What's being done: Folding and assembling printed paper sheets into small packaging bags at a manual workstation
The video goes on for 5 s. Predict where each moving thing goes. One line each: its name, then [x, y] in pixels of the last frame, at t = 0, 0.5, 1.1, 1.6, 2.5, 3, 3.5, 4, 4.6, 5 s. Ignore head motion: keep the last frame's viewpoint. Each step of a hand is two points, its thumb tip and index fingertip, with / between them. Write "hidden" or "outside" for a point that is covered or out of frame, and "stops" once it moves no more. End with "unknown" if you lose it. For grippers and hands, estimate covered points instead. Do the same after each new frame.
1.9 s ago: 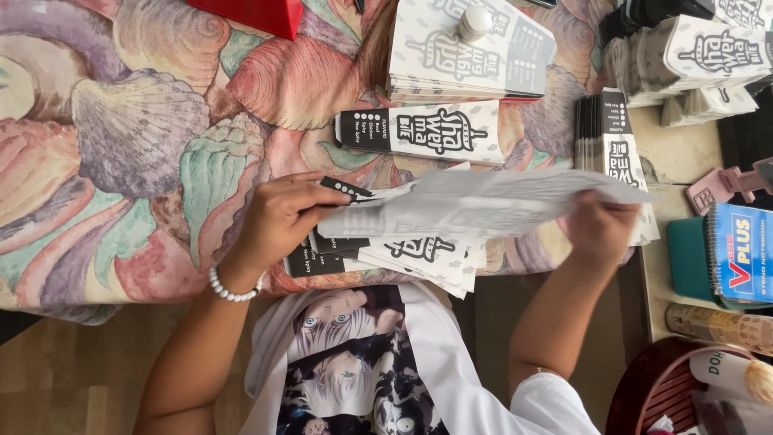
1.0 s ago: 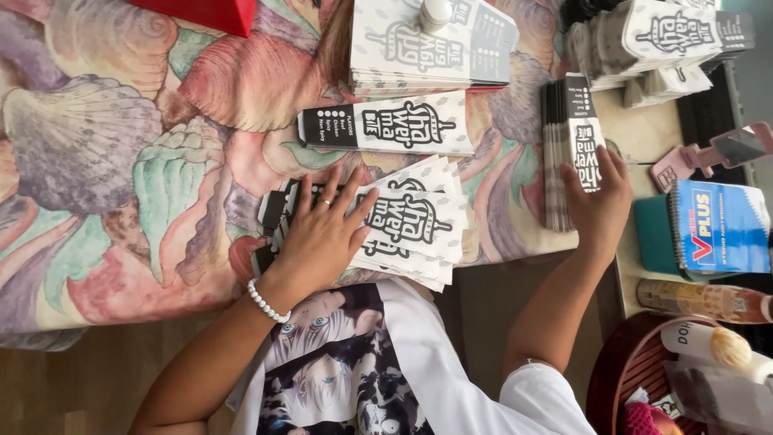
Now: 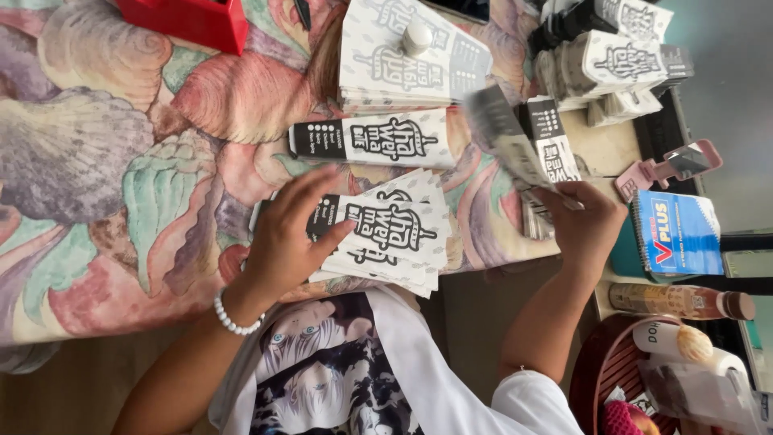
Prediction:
printed paper bag sheet: [513, 147] [385, 242] [409, 218] [426, 226] [363, 223] [367, 224] [367, 224] hidden hidden hidden
printed paper bag sheet: [556, 151] [556, 151] [556, 151] [556, 151] [556, 151] [555, 156] [480, 152] [374, 236] [401, 214] [454, 204]
left hand: [356, 222]/[345, 177] [325, 213]/[331, 207] [301, 221]/[296, 202] [309, 267]/[296, 186] [322, 213]/[338, 189] [354, 250]/[359, 211] [349, 232]/[333, 176] [320, 212]/[326, 205] [300, 214]/[290, 201] [307, 286]/[306, 191]
right hand: [541, 188]/[558, 186] [463, 226]/[487, 168] [496, 194]/[505, 191] [494, 194]/[508, 183] [440, 246]/[419, 232] [541, 188]/[548, 183] [513, 183]/[530, 185] [454, 225]/[473, 171] [494, 192]/[504, 187] [525, 202]/[529, 194]

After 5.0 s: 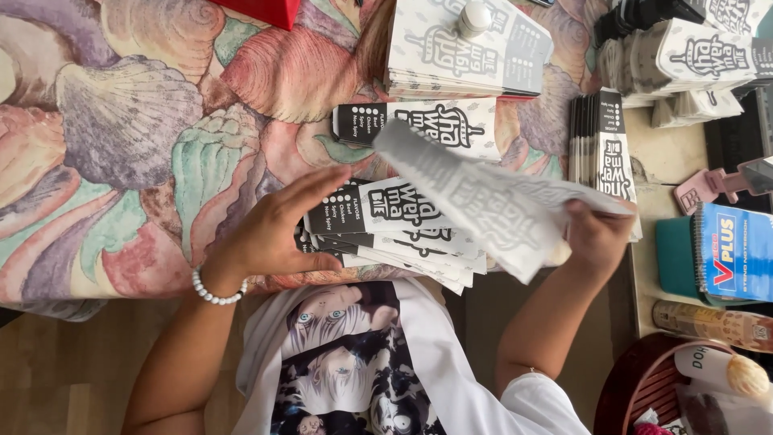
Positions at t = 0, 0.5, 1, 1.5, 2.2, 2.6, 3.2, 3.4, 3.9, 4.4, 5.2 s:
printed paper bag sheet: [495, 199] [543, 191] [409, 216] [406, 221] hidden hidden hidden hidden hidden hidden hidden
printed paper bag sheet: [614, 157] [614, 157] [614, 157] [616, 155] [449, 207] [417, 231] [440, 206] [446, 215] [479, 222] [560, 189] [408, 220]
left hand: [341, 271]/[348, 175] [320, 205]/[335, 208] [318, 191]/[331, 210] [384, 235]/[397, 198] [397, 222]/[402, 171] [360, 192]/[366, 188] [351, 202]/[347, 183] [341, 200]/[328, 184] [343, 254]/[333, 163] [314, 195]/[335, 206] [384, 225]/[392, 187]
right hand: [573, 204]/[579, 196] [618, 190]/[626, 184] [485, 244]/[449, 220] [586, 186]/[600, 202] [485, 212]/[495, 209] [496, 218]/[527, 151] [492, 189]/[507, 185] [533, 193]/[536, 189] [555, 190]/[563, 185] [632, 183]/[647, 173] [582, 190]/[617, 180]

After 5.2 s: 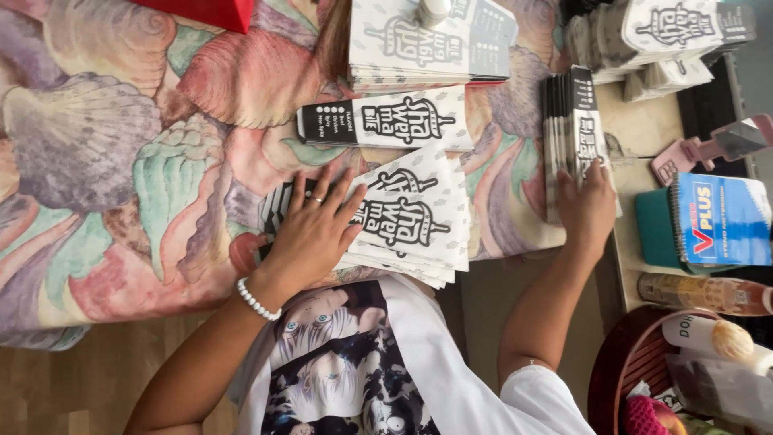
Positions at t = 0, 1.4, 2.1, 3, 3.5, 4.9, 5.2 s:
printed paper bag sheet: [588, 139] [400, 214] [507, 194] [464, 183] [476, 178] [385, 213] hidden
left hand: [360, 227]/[366, 188] [321, 202]/[319, 187] [302, 207]/[292, 200] [252, 209]/[262, 205] [296, 203]/[293, 191] [374, 282]/[373, 166] [354, 258]/[369, 178]
right hand: [559, 172]/[592, 160] [463, 188]/[478, 182] [597, 183]/[613, 168] [541, 169]/[549, 146] [559, 169]/[561, 161] [462, 251]/[421, 189] [372, 213]/[362, 164]

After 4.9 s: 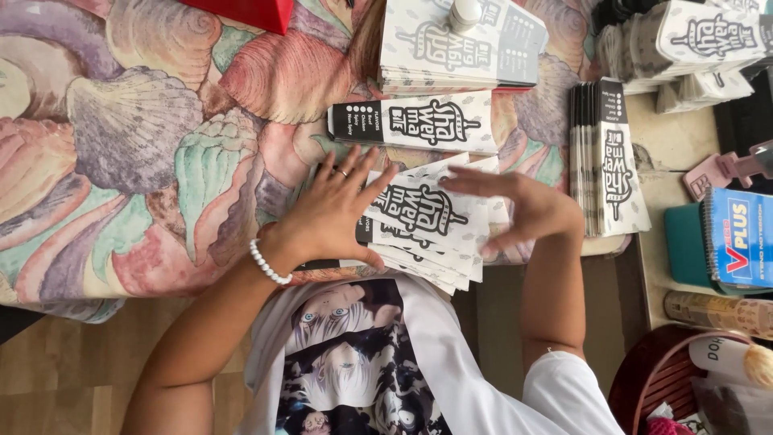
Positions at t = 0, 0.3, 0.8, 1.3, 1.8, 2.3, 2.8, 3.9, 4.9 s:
stack of folded printed paper bags: [389, 224] [390, 222] [393, 235] [394, 251] [359, 194] [360, 186] [376, 192] [377, 200] [379, 187]
left hand: [389, 278]/[396, 166] [371, 255]/[391, 178] [371, 257]/[379, 194] [368, 258]/[385, 191] [337, 224]/[249, 147] [419, 255]/[342, 127] [393, 237]/[336, 128] [401, 243]/[373, 127] [403, 221]/[369, 119]
right hand: [479, 252]/[441, 189] [392, 211]/[385, 163] [392, 214]/[390, 195] [393, 217]/[386, 204] [432, 157]/[447, 151] [429, 217]/[417, 158] [480, 225]/[433, 164] [467, 202]/[427, 115] [461, 156]/[439, 88]

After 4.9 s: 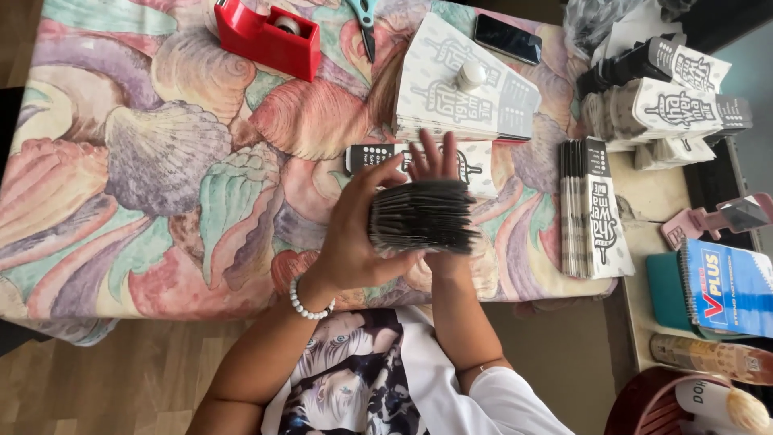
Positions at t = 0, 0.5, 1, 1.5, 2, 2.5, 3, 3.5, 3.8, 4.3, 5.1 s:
stack of folded printed paper bags: [420, 217] [420, 209] [421, 184] [422, 182] [408, 169] [425, 184] [419, 188] [419, 184] [418, 181] [375, 192] [414, 233]
left hand: [421, 250]/[399, 159] [417, 236]/[399, 159] [414, 226]/[386, 147] [417, 228]/[396, 151] [406, 208]/[384, 165] [408, 226]/[396, 177] [426, 227]/[397, 176] [417, 210]/[394, 192] [417, 205]/[394, 190] [400, 215]/[386, 197] [351, 262]/[361, 214]
right hand: [471, 195]/[451, 135] [523, 236]/[508, 145] [485, 228]/[441, 172] [441, 223]/[416, 183] [405, 221]/[422, 173] [437, 218]/[433, 182] [432, 218]/[430, 179] [423, 215]/[426, 174] [430, 215]/[431, 173] [414, 209]/[411, 188] [422, 269]/[411, 203]

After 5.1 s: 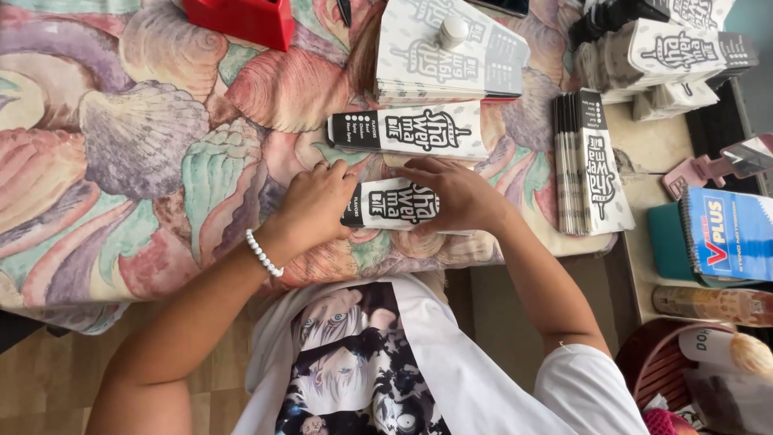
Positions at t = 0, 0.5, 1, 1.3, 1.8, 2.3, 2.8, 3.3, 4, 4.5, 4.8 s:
left hand: [344, 237]/[350, 188] [346, 235]/[352, 180] [344, 236]/[348, 181] [340, 234]/[343, 180] [332, 232]/[337, 192] [331, 233]/[335, 196] [331, 229]/[337, 195] [354, 227]/[358, 217] [353, 208]/[354, 213] [344, 227]/[352, 214] [348, 229]/[355, 176]
right hand: [414, 238]/[399, 173] [418, 239]/[401, 170] [419, 243]/[407, 159] [462, 249]/[500, 166] [461, 244]/[485, 169] [386, 231]/[379, 180] [380, 230]/[375, 182] [380, 230]/[377, 183] [386, 228]/[382, 230] [378, 229]/[384, 217] [378, 231]/[378, 213]

